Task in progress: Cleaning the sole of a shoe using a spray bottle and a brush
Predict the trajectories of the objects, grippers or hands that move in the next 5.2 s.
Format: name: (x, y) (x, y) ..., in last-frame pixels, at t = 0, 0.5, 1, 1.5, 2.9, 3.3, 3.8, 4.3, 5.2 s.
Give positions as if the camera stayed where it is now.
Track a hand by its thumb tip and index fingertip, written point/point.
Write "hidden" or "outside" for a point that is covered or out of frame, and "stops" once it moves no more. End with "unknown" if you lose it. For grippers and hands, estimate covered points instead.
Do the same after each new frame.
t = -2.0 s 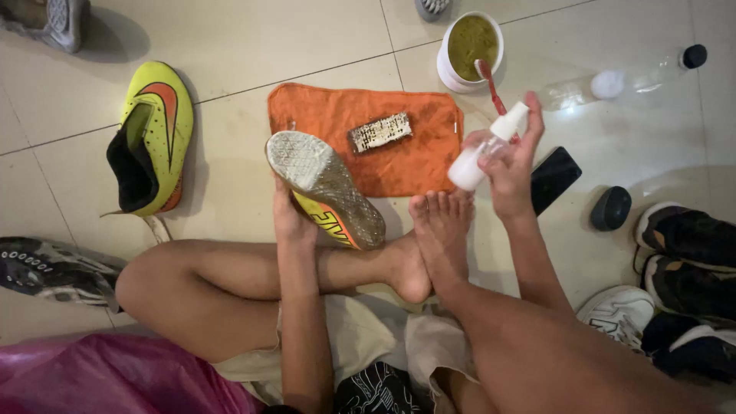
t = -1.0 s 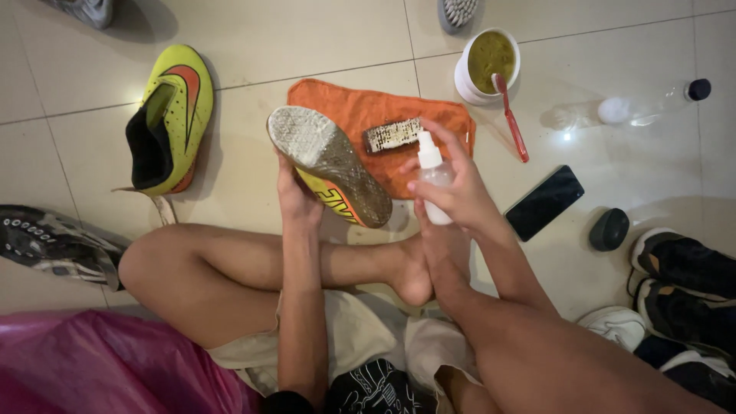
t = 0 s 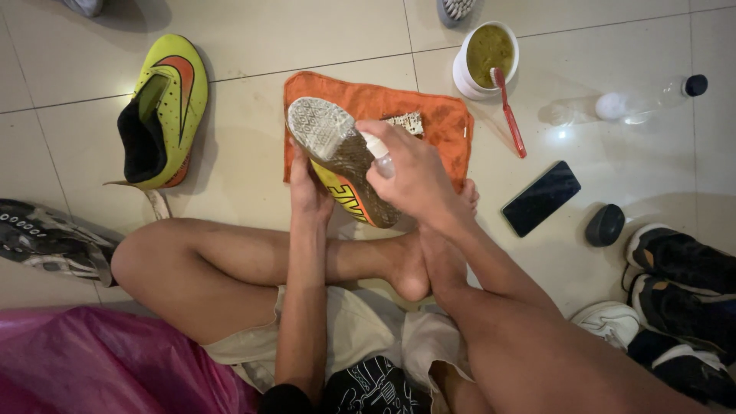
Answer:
yellow Nike soccer shoe: (340, 162) (342, 163) (340, 163) (315, 164) (320, 165) stops
small white spray bottle: (383, 162) (384, 166) (391, 163) (426, 147) (414, 147) (423, 144) stops
left hand: (287, 142)/(317, 130) (288, 142)/(320, 131) (289, 143)/(318, 131) (252, 151)/(283, 132) (256, 150)/(289, 132) (259, 148)/(291, 134) stops
right hand: (375, 164)/(354, 120) (375, 168)/(358, 125) (382, 168)/(367, 120) (421, 155)/(414, 118) (411, 157)/(401, 123) (419, 155)/(410, 122) (421, 153)/(415, 122) (417, 151)/(413, 119) (417, 147)/(413, 115)

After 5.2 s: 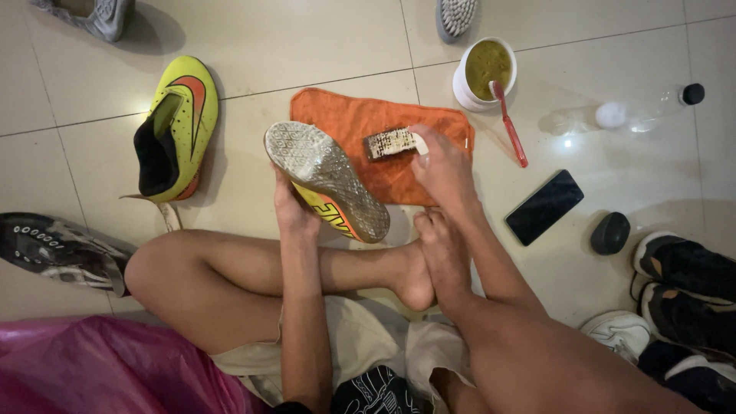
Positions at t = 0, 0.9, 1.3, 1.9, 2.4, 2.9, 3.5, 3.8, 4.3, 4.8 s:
yellow Nike soccer shoe: (325, 182) (327, 182) (328, 182) (332, 180) (343, 182) (365, 193) (363, 197) stops
small white spray bottle: (423, 154) (531, 174) stops
wooden scrub brush: (391, 143) (391, 143) (391, 143) (395, 141) (396, 133) (363, 169) (365, 176) (371, 166) (368, 168) (362, 175)
left hand: (264, 166)/(298, 153) (276, 167)/(300, 149) (272, 162)/(301, 149) (274, 159)/(304, 146) (287, 157)/(313, 146) (317, 169)/(347, 163) (308, 171)/(345, 165) (313, 170)/(342, 163) stops
right hand: (417, 160)/(412, 129) (521, 177)/(588, 150) (431, 158)/(442, 101) (420, 154)/(404, 103) (424, 151)/(418, 99) (362, 201)/(335, 189) (345, 205)/(337, 175) (349, 192)/(346, 168) (346, 197)/(339, 180) (342, 207)/(336, 188)

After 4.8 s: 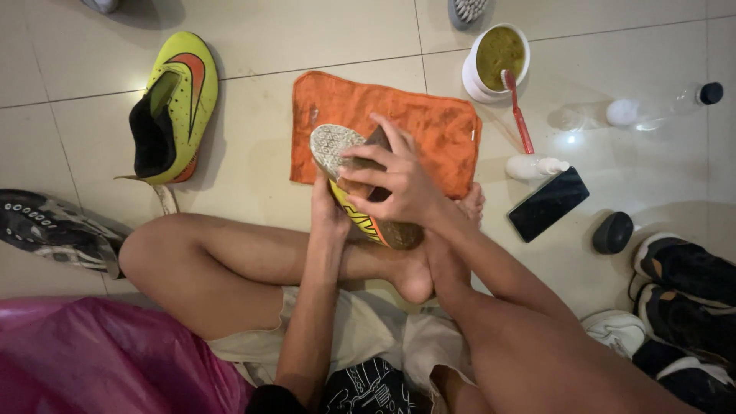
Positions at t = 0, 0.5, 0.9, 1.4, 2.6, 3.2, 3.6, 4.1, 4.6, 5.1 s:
yellow Nike soccer shoe: (361, 189) (362, 189) (365, 189) (367, 188) (362, 183) (364, 185) (364, 183) (366, 188) (372, 185) (386, 199)
wooden scrub brush: (368, 163) (383, 153) (382, 164) (392, 168) (382, 174) (402, 161) (403, 158) (381, 169) (373, 109) (397, 103)
left hand: (314, 162)/(341, 152) (314, 167)/(337, 157) (320, 164)/(343, 157) (326, 162)/(347, 160) (314, 155)/(342, 153) (313, 154)/(342, 153) (317, 154)/(343, 152) (322, 154)/(348, 157) (341, 151)/(363, 152) (363, 157)/(378, 159)
right hand: (345, 196)/(340, 176) (358, 181)/(352, 162) (354, 194)/(354, 173) (365, 188)/(367, 168) (356, 192)/(359, 171) (369, 177)/(378, 157) (375, 176)/(380, 156) (354, 186)/(358, 168) (361, 138)/(352, 122) (392, 142)/(381, 115)

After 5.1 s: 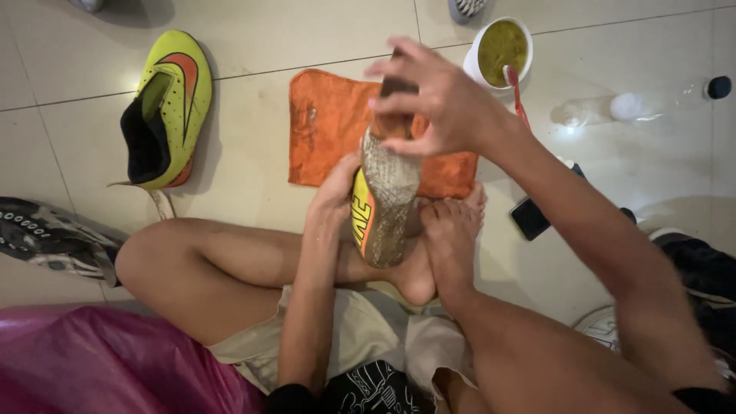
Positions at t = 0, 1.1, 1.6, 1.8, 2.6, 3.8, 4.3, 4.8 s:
wooden scrub brush: (396, 98) (392, 173) (403, 166) (413, 126) (405, 156) (396, 165) (396, 149) (396, 109)
left hand: (360, 153)/(375, 154) (375, 153)/(387, 161) (374, 156)/(384, 160) (373, 150)/(387, 163) (365, 149)/(378, 161) (373, 152)/(384, 163) (372, 151)/(386, 162) (373, 148)/(389, 160)
right hand: (391, 138)/(379, 111) (410, 210)/(370, 184) (410, 200)/(375, 178) (408, 163)/(381, 138) (409, 193)/(370, 171) (398, 204)/(366, 178) (390, 188)/(371, 135) (394, 157)/(372, 99)

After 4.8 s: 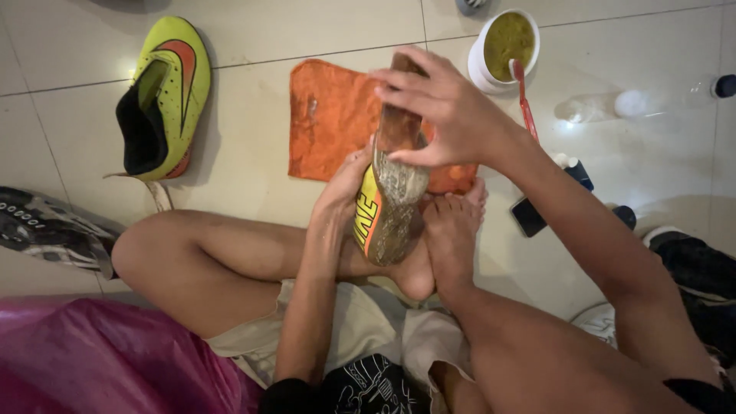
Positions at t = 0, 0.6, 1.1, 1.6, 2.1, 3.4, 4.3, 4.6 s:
wooden scrub brush: (401, 106) (391, 171) (398, 159) (401, 125) (412, 125) (428, 131) (398, 212) (426, 147)
left hand: (375, 145)/(391, 156) (377, 147)/(392, 161) (375, 148)/(391, 161) (372, 147)/(390, 160) (372, 147)/(390, 159) (372, 150)/(394, 159) (369, 162)/(384, 164) (360, 178)/(375, 181)
right hand: (397, 154)/(377, 94) (388, 210)/(362, 170) (389, 196)/(378, 153) (399, 170)/(381, 123) (397, 167)/(384, 128) (418, 182)/(411, 120) (393, 248)/(374, 208) (409, 201)/(404, 139)

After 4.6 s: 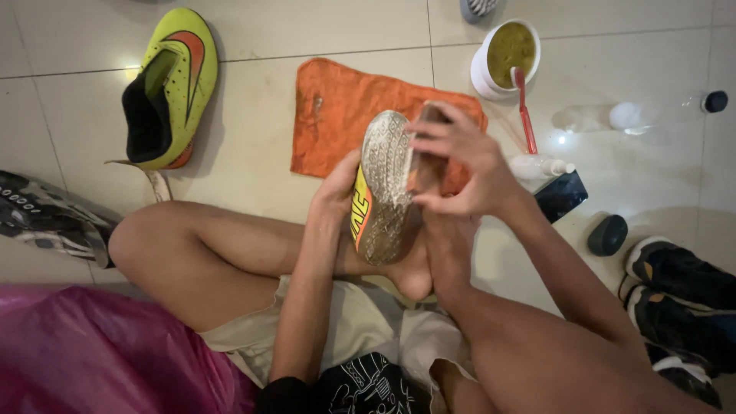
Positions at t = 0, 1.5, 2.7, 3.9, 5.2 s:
yellow Nike soccer shoe: (384, 189) (388, 191) (388, 186) (368, 179) (371, 178)
wooden scrub brush: (429, 152) (405, 111) (397, 108) (366, 113) (379, 108)
left hand: (357, 181)/(371, 184) (332, 189)/(345, 195) (364, 154)/(376, 164) (328, 145)/(350, 155) (333, 139)/(353, 156)
right hand: (410, 204)/(408, 143) (389, 161)/(382, 118) (373, 152)/(373, 115) (341, 132)/(351, 102) (361, 120)/(374, 95)

